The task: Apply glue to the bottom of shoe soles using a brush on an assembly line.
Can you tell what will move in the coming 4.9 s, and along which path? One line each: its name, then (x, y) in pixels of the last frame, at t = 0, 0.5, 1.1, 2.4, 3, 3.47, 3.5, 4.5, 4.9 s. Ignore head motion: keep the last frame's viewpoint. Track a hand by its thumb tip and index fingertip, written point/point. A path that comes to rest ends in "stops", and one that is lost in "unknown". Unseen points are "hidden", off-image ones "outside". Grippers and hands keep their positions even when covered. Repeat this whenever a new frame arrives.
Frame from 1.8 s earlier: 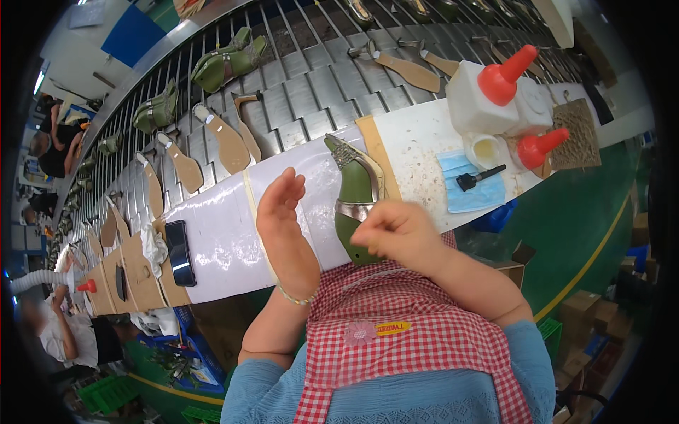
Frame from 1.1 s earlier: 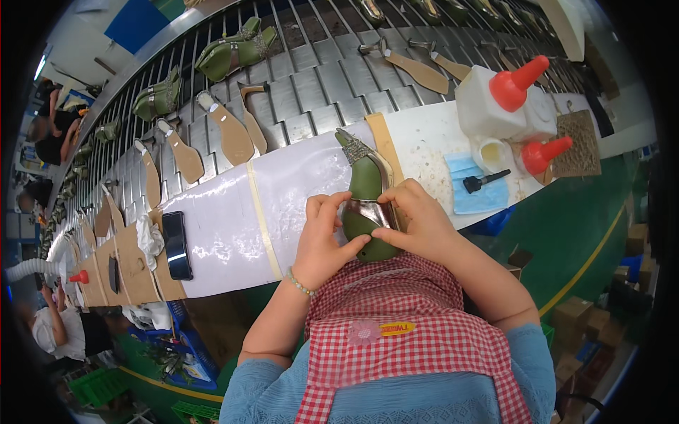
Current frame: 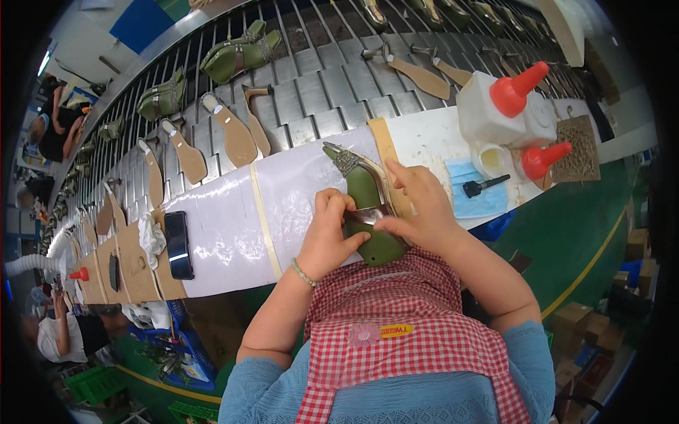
green shoe last with metallic sandal upper: (369, 204) (367, 208) (365, 206) (368, 208) (366, 205) (371, 208) (369, 210) (378, 211) (365, 232)
left hand: (363, 236)/(351, 207) (364, 237)/(352, 211) (365, 237)/(352, 212) (325, 209)/(326, 222) (376, 225)/(351, 185) (388, 247)/(370, 190) (386, 248)/(373, 194) (395, 259)/(383, 216) (328, 227)/(339, 196)
right hand: (382, 212)/(388, 177) (374, 205)/(388, 194) (374, 229)/(366, 194) (420, 227)/(427, 226) (390, 254)/(397, 235) (398, 266)/(403, 220) (401, 265)/(403, 220) (423, 256)/(427, 211) (433, 266)/(425, 216)

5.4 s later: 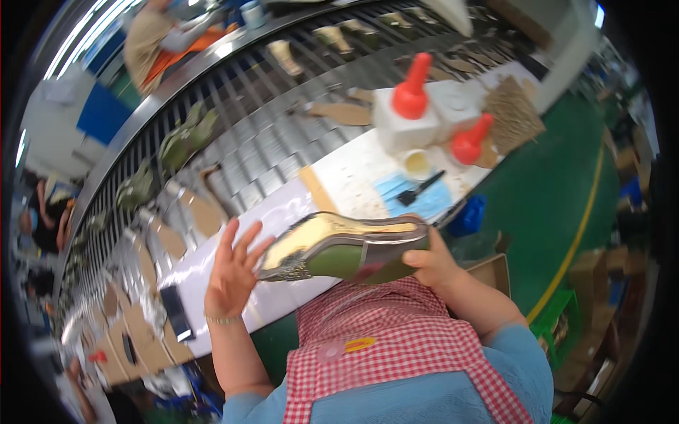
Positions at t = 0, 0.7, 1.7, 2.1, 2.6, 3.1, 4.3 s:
green shoe last with metallic sandal upper: (345, 249) (347, 303) (452, 175) (421, 175) (412, 184) (424, 178) (316, 225)
crumpled white cloth: (155, 313) (155, 313) (155, 313) (155, 313) (289, 259) (334, 169) (333, 215)
left hand: (217, 285)/(240, 221) (318, 348)/(298, 267) (165, 305)/(161, 305) (150, 319)/(137, 319) (285, 281)/(275, 257) (337, 186)/(336, 164) (296, 226)/(307, 207)
right hand: (403, 257)/(390, 220) (388, 316)/(372, 269) (505, 202)/(480, 178) (477, 197)/(445, 175) (474, 201)/(438, 174) (487, 196)/(452, 173) (346, 256)/(360, 219)

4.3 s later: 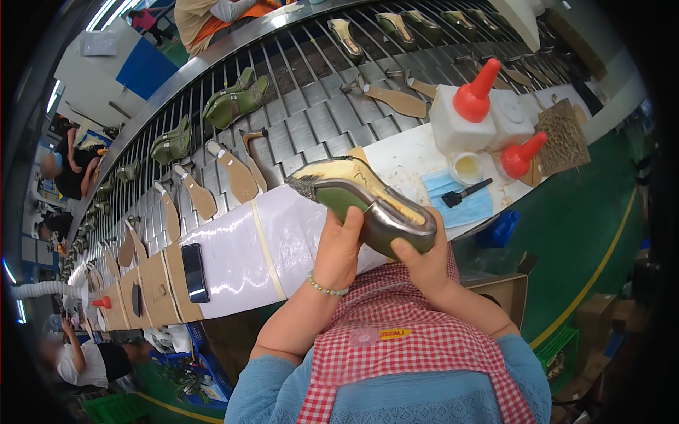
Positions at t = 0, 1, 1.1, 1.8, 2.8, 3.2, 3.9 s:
green shoe last with metallic sandal upper: (366, 207) (301, 235) (297, 236) (307, 235) (353, 193) (341, 212) (381, 234)
left hand: (349, 204)/(359, 187) (316, 190)/(318, 211) (318, 191)/(313, 216) (324, 192)/(326, 218) (355, 226)/(352, 192) (343, 237)/(344, 205) (381, 280)/(379, 229)
right hand: (390, 245)/(410, 211) (349, 275)/(338, 266) (344, 280)/(335, 273) (352, 287)/(342, 280) (386, 238)/(390, 208) (447, 234)/(443, 226) (410, 317)/(374, 239)

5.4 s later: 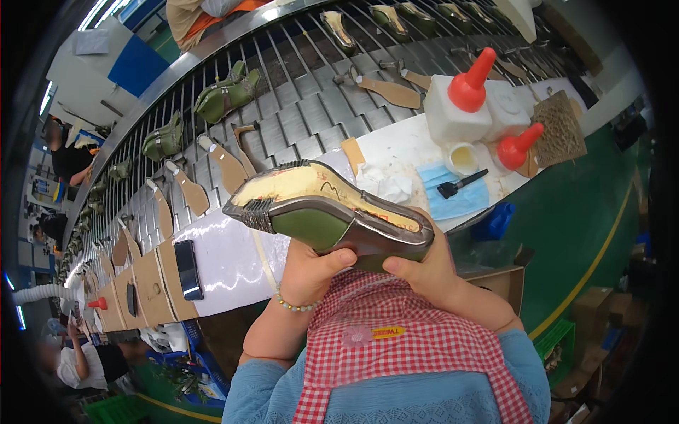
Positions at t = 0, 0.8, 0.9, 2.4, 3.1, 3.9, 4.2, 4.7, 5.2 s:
green shoe last with metallic sandal upper: (331, 217) (365, 274) (373, 278) (371, 301) (371, 302) (374, 301) (366, 290) (368, 300) (371, 308)
left hand: (353, 253)/(345, 207) (353, 298)/(360, 220) (377, 307)/(389, 226) (332, 346)/(324, 255) (322, 349)/(315, 263) (368, 329)/(370, 285) (336, 327)/(340, 257) (320, 341)/(326, 283) (325, 350)/(329, 297)
right hand: (382, 263)/(390, 211) (395, 296)/(394, 246) (391, 300)/(389, 252) (419, 311)/(411, 272) (415, 309)/(408, 272) (388, 322)/(386, 284) (406, 302)/(403, 265) (414, 307)/(409, 280) (420, 314)/(413, 285)

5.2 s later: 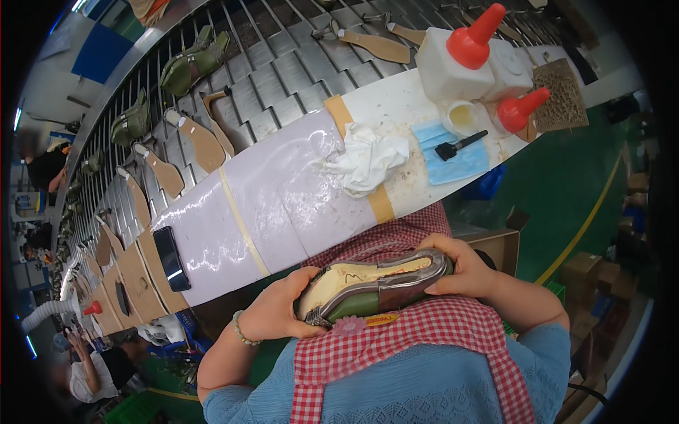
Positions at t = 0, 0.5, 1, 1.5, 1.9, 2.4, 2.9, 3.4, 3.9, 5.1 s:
green shoe last with metallic sandal upper: (371, 286) (369, 278) (375, 286) (362, 230) (383, 205) (322, 219) (332, 210) (315, 132) (263, 40) (279, 4)
left hand: (325, 335)/(323, 275) (320, 324)/(324, 271) (325, 332)/(324, 274) (231, 316)/(270, 200) (300, 292)/(308, 203) (167, 224)/(218, 168) (191, 202)/(237, 149) (348, 199)/(328, 123) (216, 31)/(285, 23) (239, 1)/(245, 6)
right hand: (424, 291)/(415, 259) (415, 276)/(405, 248) (427, 288)/(417, 254) (432, 212)/(388, 202) (444, 201)/(386, 188) (393, 271)/(393, 196) (379, 272)/(400, 181) (350, 206)/(383, 157) (403, 198)/(399, 162) (460, 156)/(462, 142)

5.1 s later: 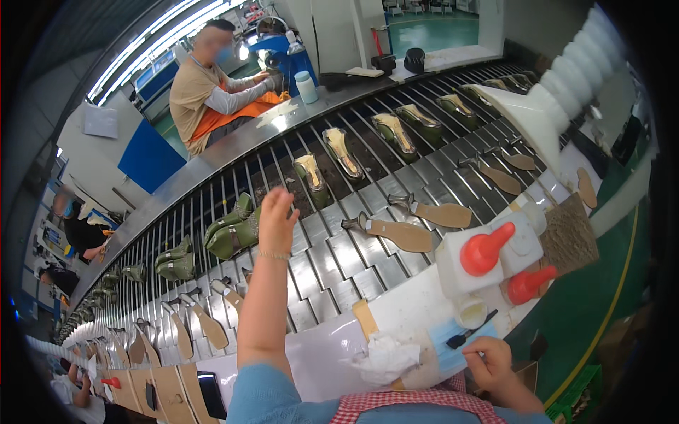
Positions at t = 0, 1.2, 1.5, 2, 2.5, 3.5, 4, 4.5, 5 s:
crumpled white cloth: (386, 358) (386, 358) (399, 359) (359, 318) (368, 368) (397, 330) stops
black glue brush: (471, 331) (471, 331) (471, 328) (472, 334) (505, 336) (559, 315) (554, 286) (569, 322) (467, 330)
left hand: (277, 193)/(283, 191) outside/(374, 390) (380, 374)/(390, 355) (362, 341)/(351, 315) (348, 390)/(364, 385) (454, 299)/(441, 226) (462, 296)/(442, 221) (457, 296)/(440, 224) (295, 254)/(288, 235)
right hand: (462, 359)/(464, 349) outside (498, 326)/(496, 318) (501, 328)/(498, 321) (534, 329)/(528, 322) (579, 329)/(575, 312) (523, 290)/(547, 275) (561, 322)/(571, 297) (479, 328)/(476, 320)

